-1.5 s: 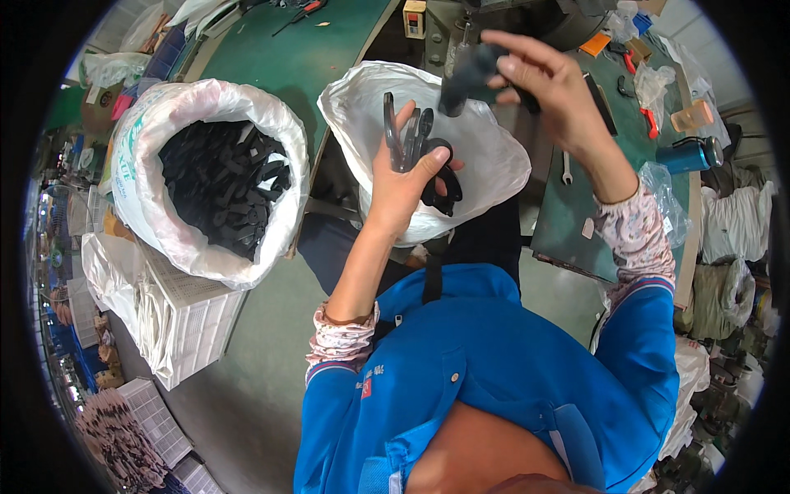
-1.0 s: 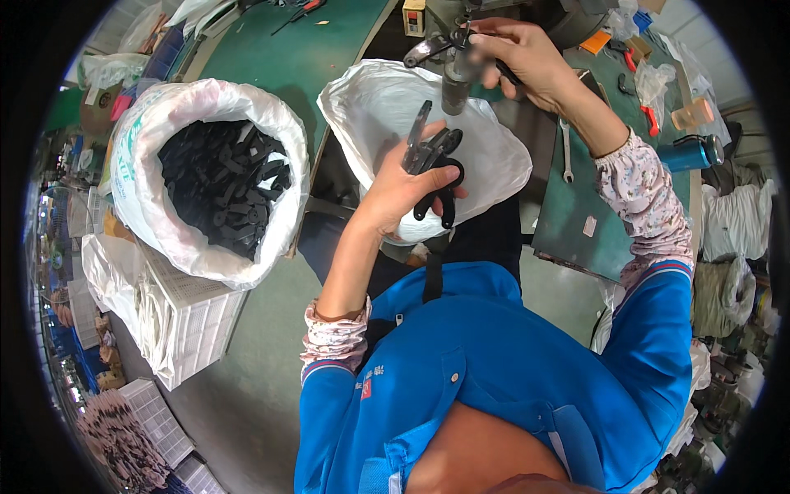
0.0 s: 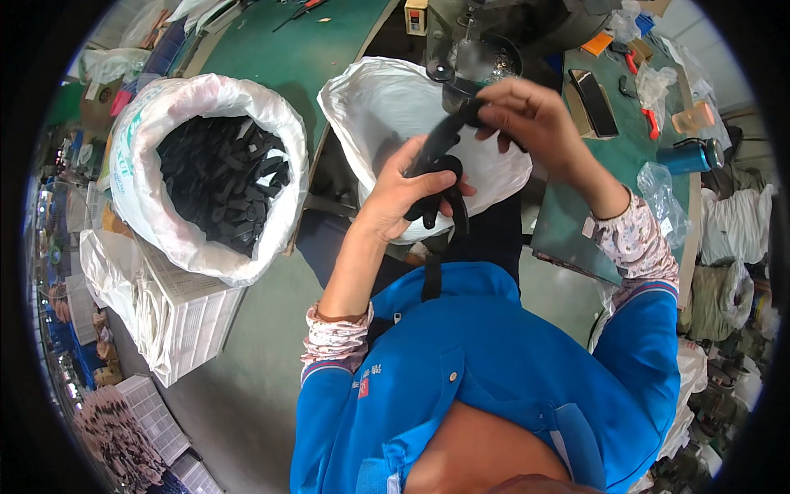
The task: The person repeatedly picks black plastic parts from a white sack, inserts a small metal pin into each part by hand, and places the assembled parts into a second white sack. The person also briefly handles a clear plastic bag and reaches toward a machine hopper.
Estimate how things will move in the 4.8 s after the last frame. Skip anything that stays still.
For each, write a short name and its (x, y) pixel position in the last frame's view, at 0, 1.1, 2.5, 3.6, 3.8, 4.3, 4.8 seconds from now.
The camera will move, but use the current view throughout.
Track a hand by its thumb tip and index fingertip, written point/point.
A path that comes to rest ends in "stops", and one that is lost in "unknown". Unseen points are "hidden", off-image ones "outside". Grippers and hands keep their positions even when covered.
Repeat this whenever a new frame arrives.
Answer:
bunch of black plastic parts: (438, 183) (427, 141) (408, 136) hidden hidden hidden hidden
black plastic hinged part: hidden hidden (481, 103) (478, 35) (471, 39) (477, 51) (436, 144)
left hand: (454, 179)/(452, 146) (448, 154)/(428, 116) (398, 132)/(418, 122) (423, 163)/(430, 146) (368, 171)/(365, 151) (280, 181)/(267, 128) (290, 166)/(288, 127)
right hand: (486, 113)/(478, 106) (500, 121)/(482, 112) (495, 128)/(501, 118) (490, 31)/(477, 20) (481, 31)/(469, 24) (510, 57)/(496, 52) (480, 118)/(471, 97)

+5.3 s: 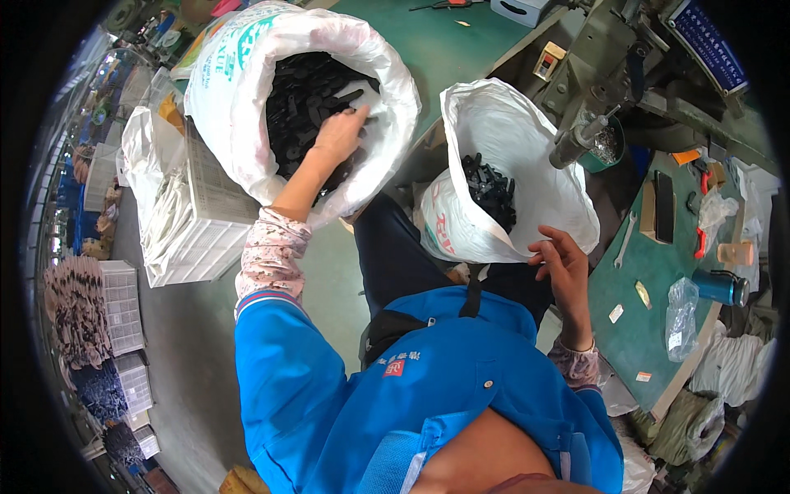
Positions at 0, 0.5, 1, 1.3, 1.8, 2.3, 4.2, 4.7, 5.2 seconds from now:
bunch of black plastic parts: hidden (300, 117) (379, 121) (449, 145) (510, 168) (503, 166) (515, 182) (512, 176) (498, 193)
black plastic hinged part: hidden hidden hidden hidden (540, 173) (605, 133) hidden hidden hidden
black plastic hinged part: hidden hidden hidden hidden hidden hidden (611, 132) (601, 113) hidden
left hand: (357, 134)/(363, 116) (283, 111)/(282, 110) (377, 133)/(369, 117) (446, 151)/(440, 137) (507, 165)/(503, 151) (492, 153)/(495, 147) (515, 179)/(515, 167) (513, 167)/(513, 162) (516, 178)/(518, 173)
right hand: (546, 243)/(540, 228) (536, 240)/(527, 227) (465, 189)/(455, 163) (529, 169)/(527, 149) (547, 177)/(550, 166) (621, 149)/(620, 125) (624, 145)/(619, 125) (600, 141)/(591, 127) (585, 211)/(585, 188)

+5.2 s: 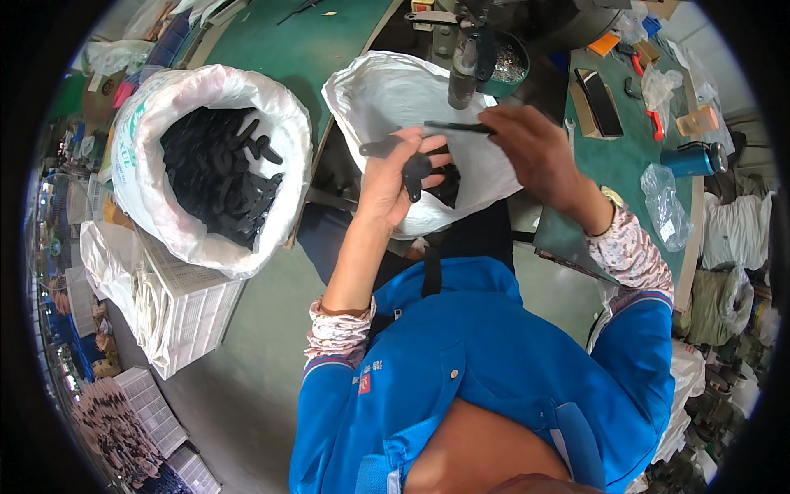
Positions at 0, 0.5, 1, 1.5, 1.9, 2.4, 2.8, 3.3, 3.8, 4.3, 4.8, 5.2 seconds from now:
bunch of black plastic parts: (407, 161) (384, 140) (397, 137) (411, 157) (436, 149) hidden hidden hidden hidden hidden hidden hidden
black plastic hinged part: (469, 126) (482, 21) (487, 42) hidden hidden hidden hidden hidden hidden hidden hidden hidden
black plastic hinged part: hidden hidden hidden (488, 121) (474, 136) (455, 135) (483, 23) (492, 46) (497, 28) hidden hidden hidden
left hand: (416, 138)/(421, 133) (388, 128)/(395, 120) (390, 120)/(406, 108) (425, 151)/(411, 126) (449, 166)/(430, 123) (464, 154)/(459, 121) (445, 150)/(450, 132) (338, 161)/(333, 146) (258, 239)/(262, 175) (258, 211)/(258, 165) (247, 179)/(246, 141) (246, 147)/(234, 122)
right hand: (500, 139)/(487, 116) outside/(488, 15) (487, 64)/(477, 54) (501, 112)/(499, 103) (482, 143)/(471, 130) (470, 138)/(459, 122) (507, 24)/(497, 14) (516, 48)/(504, 41) (528, 38)/(513, 30) (472, 163)/(472, 129) (465, 191)/(459, 167) (474, 196)/(469, 175)

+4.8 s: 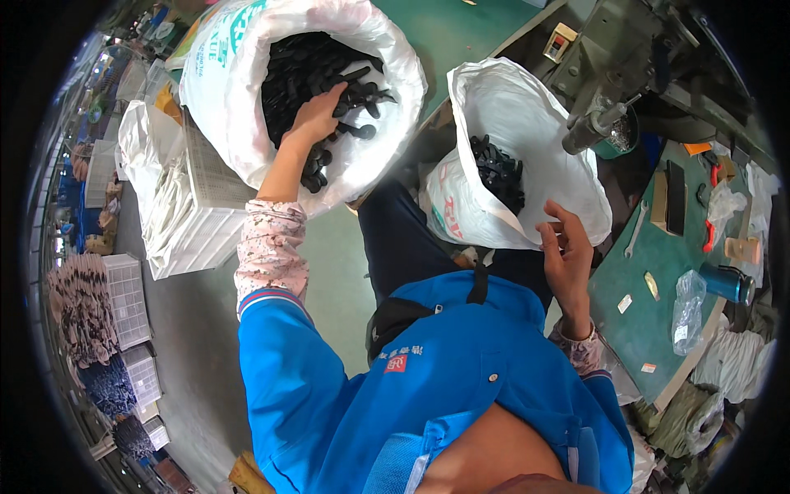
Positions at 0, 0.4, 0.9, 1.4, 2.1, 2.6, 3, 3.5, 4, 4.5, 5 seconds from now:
left hand: (330, 119)/(344, 83) (342, 88)/(340, 59) (360, 116)/(386, 82) (343, 140)/(384, 96) (350, 136)/(367, 105) (354, 135)/(362, 111) (352, 143)/(362, 120) (349, 126)/(339, 108) (372, 122)/(362, 83) (364, 133)/(370, 89) (345, 133)/(347, 100)
right hand: (544, 229)/(548, 204) (549, 236)/(553, 216) (566, 251)/(570, 233) (560, 247)/(564, 229) (558, 247)/(560, 230) (555, 249)/(556, 233) (553, 249)/(554, 233) (551, 248)/(550, 233) (551, 248)/(551, 233) (561, 254)/(562, 238) (561, 252)/(562, 238)

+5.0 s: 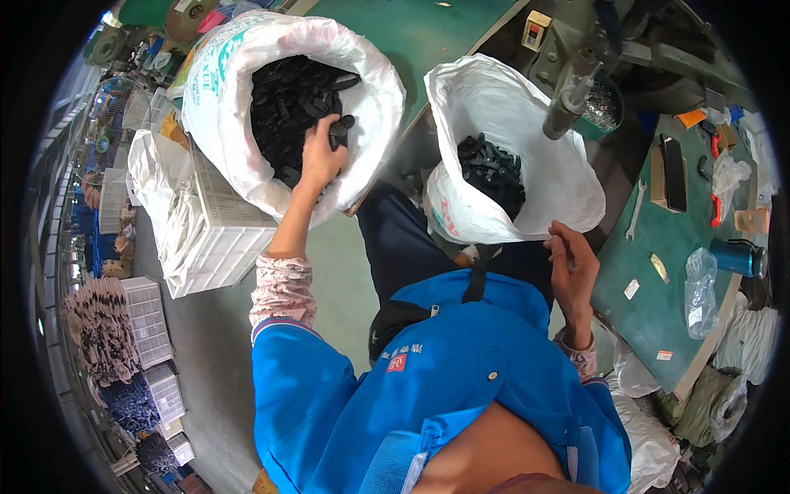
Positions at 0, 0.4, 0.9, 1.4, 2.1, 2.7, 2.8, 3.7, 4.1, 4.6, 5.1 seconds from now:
bunch of black plastic parts: (337, 128) (290, 128) (374, 122) (490, 142) (497, 134) (487, 154) (490, 156) (509, 178) (514, 170) (507, 161) (513, 165)
black plastic hinged part: hidden hidden hidden (523, 180) (545, 205) (587, 57) (586, 58) hidden hidden hidden hidden
black plastic hinged part: hidden hidden hidden hidden hidden hidden hidden (549, 161) (548, 164) (591, 63) hidden
left hand: (339, 147)/(336, 116) (274, 119)/(260, 114) (359, 114)/(359, 88) (480, 123)/(477, 98) (487, 125)/(496, 96) (492, 150)/(500, 111) (496, 155)/(504, 113) (522, 188)/(522, 134) (530, 174)/(506, 116) (521, 166)/(506, 123) (527, 169)/(518, 138)
right hand: (556, 239)/(555, 226) (550, 237)/(548, 222) (473, 210)/(470, 189) (514, 193)/(518, 175) (554, 217)/(555, 193) (604, 66)/(594, 71) (599, 68)/(591, 71) (565, 164)/(555, 137) (558, 172)/(554, 152) (608, 53)/(596, 58) (566, 146)/(560, 130)

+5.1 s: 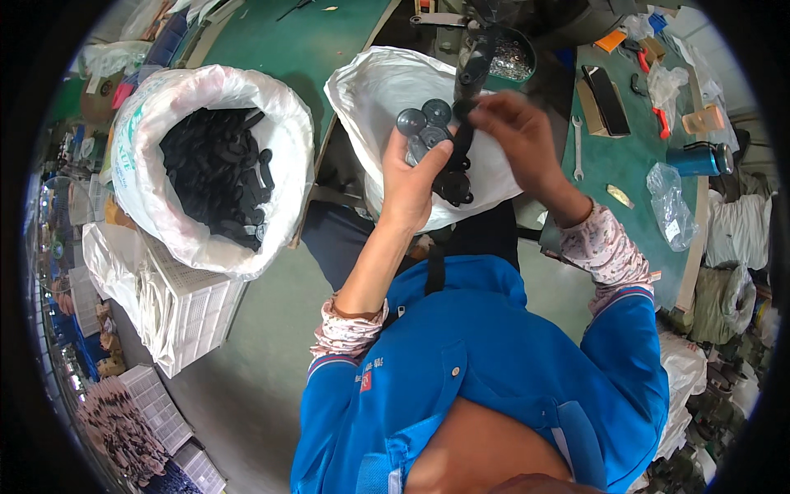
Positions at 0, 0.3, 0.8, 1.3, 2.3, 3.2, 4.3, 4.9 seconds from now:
bunch of black plastic parts: (433, 146) (440, 156) (433, 157) (446, 176) (425, 168) hidden hidden hidden
black plastic hinged part: (465, 114) (461, 121) (491, 20) hidden hidden hidden hidden hidden
black plastic hinged part: hidden hidden hidden (459, 124) (486, 27) hidden hidden hidden
black plastic hinged part: hidden hidden hidden hidden hidden (442, 182) (478, 40) (442, 169)
left hand: (449, 146)/(432, 117) (453, 156)/(447, 133) (444, 151)/(439, 121) (461, 155)/(456, 143) (397, 132)/(413, 128) (404, 128)/(421, 116) (431, 138)/(444, 131) (418, 166)/(424, 185)
right hand: (481, 110)/(471, 95) (473, 122)/(456, 100) outside/(492, 9) (481, 119)/(466, 122) (500, 18)/(490, 14) (453, 172)/(434, 156) (504, 46)/(498, 44) (480, 166)/(468, 168)

